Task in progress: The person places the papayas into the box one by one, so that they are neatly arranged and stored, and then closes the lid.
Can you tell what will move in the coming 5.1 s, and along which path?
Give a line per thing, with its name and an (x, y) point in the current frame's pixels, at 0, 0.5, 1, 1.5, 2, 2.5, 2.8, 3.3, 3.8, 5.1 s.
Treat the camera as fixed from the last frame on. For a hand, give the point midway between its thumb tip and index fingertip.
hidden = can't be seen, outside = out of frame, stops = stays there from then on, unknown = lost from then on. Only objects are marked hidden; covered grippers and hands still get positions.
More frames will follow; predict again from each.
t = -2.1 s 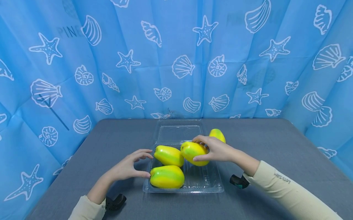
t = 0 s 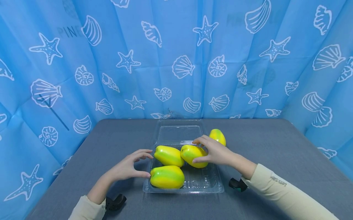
right hand: (196, 152) (205, 142) (223, 131) (223, 132) (223, 134) (222, 134) (223, 134) (225, 130) stops

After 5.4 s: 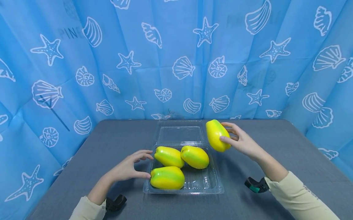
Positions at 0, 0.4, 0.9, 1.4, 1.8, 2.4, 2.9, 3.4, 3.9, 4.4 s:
yellow-green papaya: (218, 136) (215, 138) (212, 142) (210, 146) (207, 150) (205, 157) (203, 162) (200, 167) (199, 171) (198, 173)
right hand: (224, 130) (222, 132) (218, 138) (216, 142) (215, 147) (212, 155) (209, 161) (207, 166) (206, 169) (205, 170)

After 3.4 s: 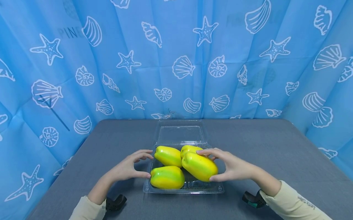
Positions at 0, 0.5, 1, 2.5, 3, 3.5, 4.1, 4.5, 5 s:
yellow-green papaya: (200, 167) (199, 170) (198, 172) (196, 175) stops
right hand: (207, 165) (206, 168) (205, 170) (205, 174) (205, 174) (207, 163) (214, 137) (215, 135) (212, 136)

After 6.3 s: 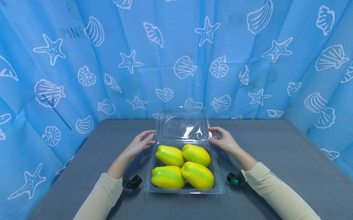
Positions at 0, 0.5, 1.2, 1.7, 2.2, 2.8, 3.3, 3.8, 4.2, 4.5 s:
right hand: (212, 134) (212, 133) (215, 128) (216, 127) (217, 127) (219, 128) (221, 128) (222, 129) (222, 132) (222, 132)

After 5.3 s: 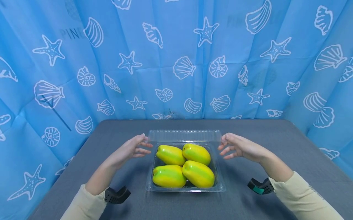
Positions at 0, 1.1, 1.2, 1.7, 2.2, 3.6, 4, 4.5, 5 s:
left hand: (151, 138) (151, 156) (151, 157) (151, 162) (152, 167) (154, 173) stops
right hand: (226, 140) (227, 161) (227, 163) (226, 168) (227, 173) (225, 189) stops

